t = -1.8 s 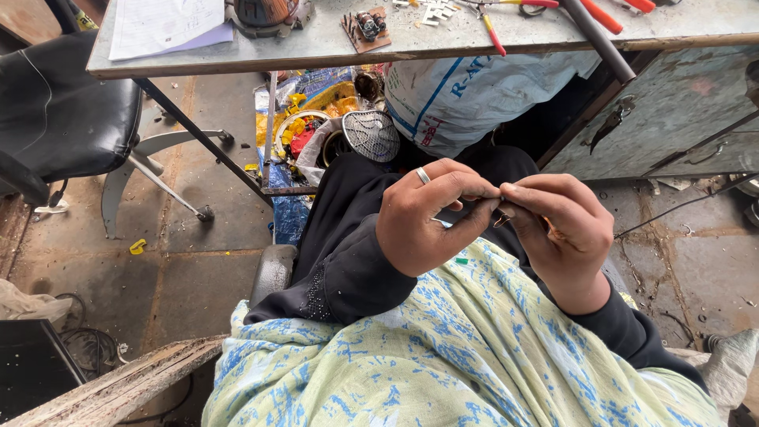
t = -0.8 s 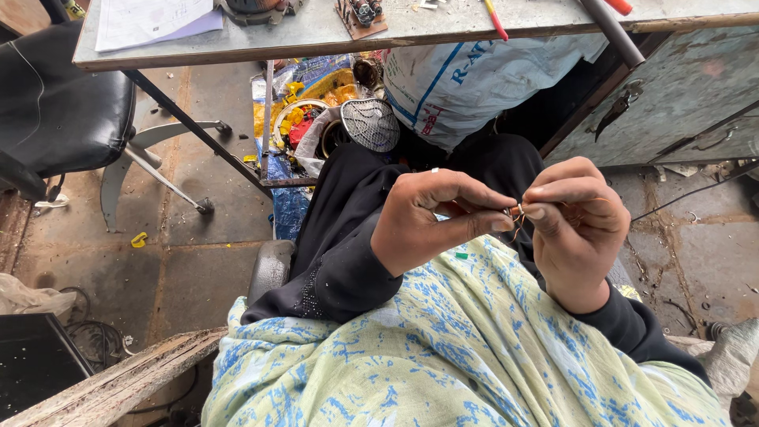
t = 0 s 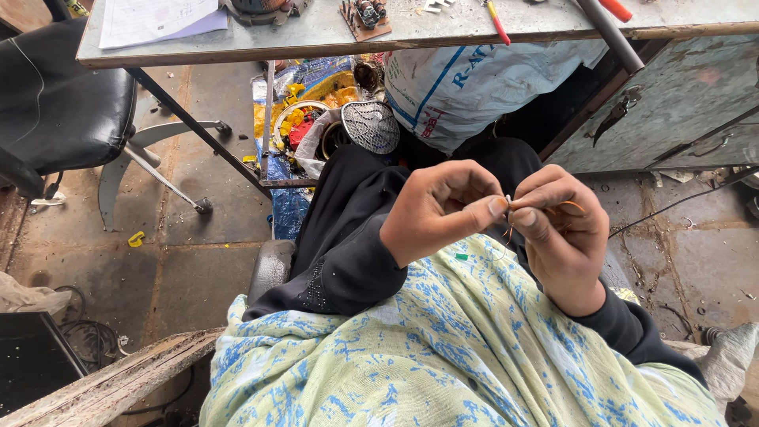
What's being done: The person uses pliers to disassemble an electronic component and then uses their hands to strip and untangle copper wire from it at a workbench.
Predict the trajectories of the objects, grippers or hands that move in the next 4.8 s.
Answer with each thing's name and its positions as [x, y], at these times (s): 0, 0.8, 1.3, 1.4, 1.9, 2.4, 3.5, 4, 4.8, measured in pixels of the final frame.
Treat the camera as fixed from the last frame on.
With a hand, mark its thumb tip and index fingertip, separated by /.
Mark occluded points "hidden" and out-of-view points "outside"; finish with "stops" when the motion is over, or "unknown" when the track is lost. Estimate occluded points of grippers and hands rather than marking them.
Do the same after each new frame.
small component with tangled copper wire: [511, 210] [519, 217] [526, 220] [525, 220] [522, 218] [524, 221] [515, 198] [512, 188] [497, 193]
left hand: [497, 208]/[501, 202] [508, 228]/[509, 219] [517, 237]/[529, 232] [515, 234]/[527, 232] [500, 221]/[518, 227] [506, 217]/[518, 222] [505, 215]/[516, 208] [500, 214]/[504, 195] [480, 187]/[482, 178]
right hand: [522, 213]/[525, 207] [554, 214]/[536, 225] [566, 210]/[547, 222] [565, 209]/[545, 223] [563, 211]/[542, 223] [544, 209]/[571, 166] [534, 222]/[533, 214] [517, 212]/[527, 206] [501, 235]/[508, 218]

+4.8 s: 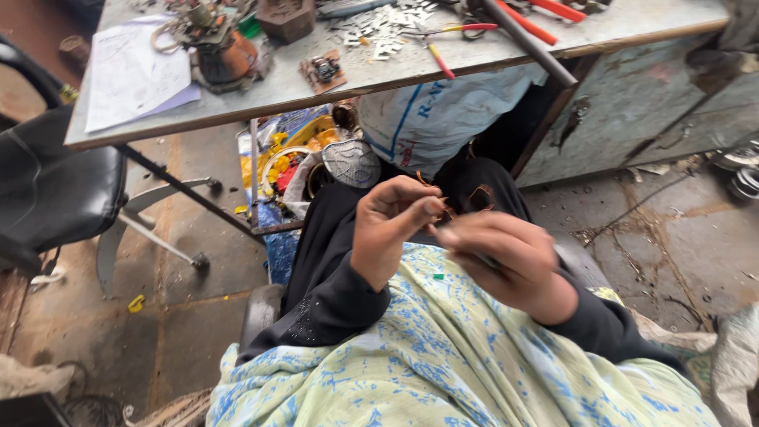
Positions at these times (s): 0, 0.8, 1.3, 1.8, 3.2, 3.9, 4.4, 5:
small component with tangled copper wire: [448, 208] [449, 191] [463, 188] [459, 179] [460, 189] [459, 174] [449, 174] [412, 181]
left hand: [434, 204]/[436, 196] [444, 211]/[448, 199] [457, 216]/[457, 199] [462, 216]/[464, 198] [451, 205]/[462, 196] [441, 200]/[452, 193] [433, 192]/[440, 183] [383, 166]/[392, 163]
right hand: [457, 245]/[457, 229] [455, 216]/[461, 202] [473, 209]/[472, 203] [485, 197]/[473, 190] [472, 211]/[474, 205] [477, 190]/[476, 189] [456, 192]/[458, 178] [442, 202]/[443, 197]

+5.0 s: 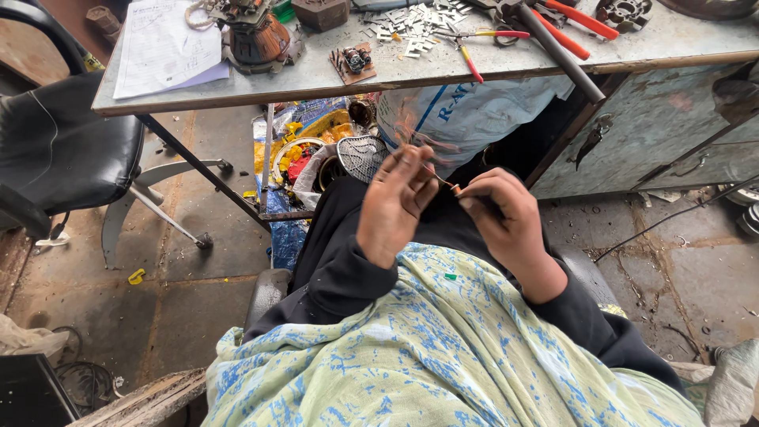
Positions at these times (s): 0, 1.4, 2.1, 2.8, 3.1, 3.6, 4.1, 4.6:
small component with tangled copper wire: [436, 176] [465, 192] [477, 196] [454, 190] [481, 198] [491, 204] [467, 193] [473, 203]
left hand: [409, 158]/[417, 156] [458, 199]/[460, 188] [473, 207]/[472, 193] [452, 185]/[453, 174] [469, 206]/[475, 192] [475, 215]/[482, 201] [460, 197]/[459, 184] [464, 207]/[468, 210]
right hand: [464, 199]/[467, 193] [473, 194]/[475, 189] [490, 181]/[493, 179] [468, 208]/[465, 200] [516, 173]/[509, 166] [514, 173]/[506, 170] [460, 204]/[458, 172] [489, 188]/[485, 183]

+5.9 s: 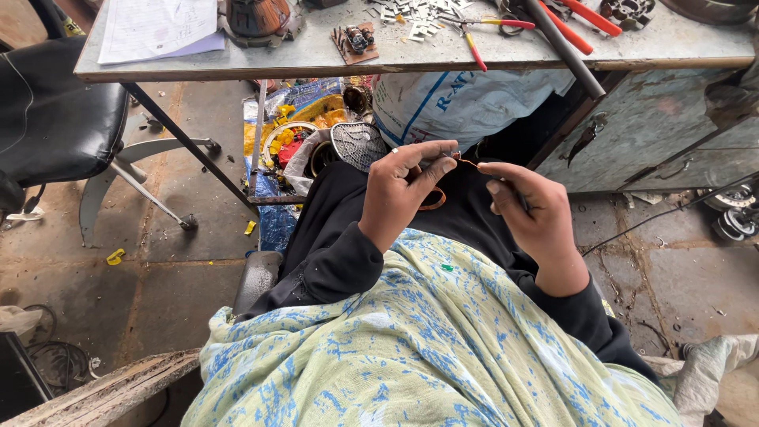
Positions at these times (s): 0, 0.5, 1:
small component with tangled copper wire: [457, 159] [471, 175] [487, 179]
left hand: [453, 166]/[452, 147] [465, 179]/[468, 167] [472, 187]/[480, 173]
right hand: [492, 184]/[485, 167] [471, 185]/[477, 177] [494, 174]/[499, 173]

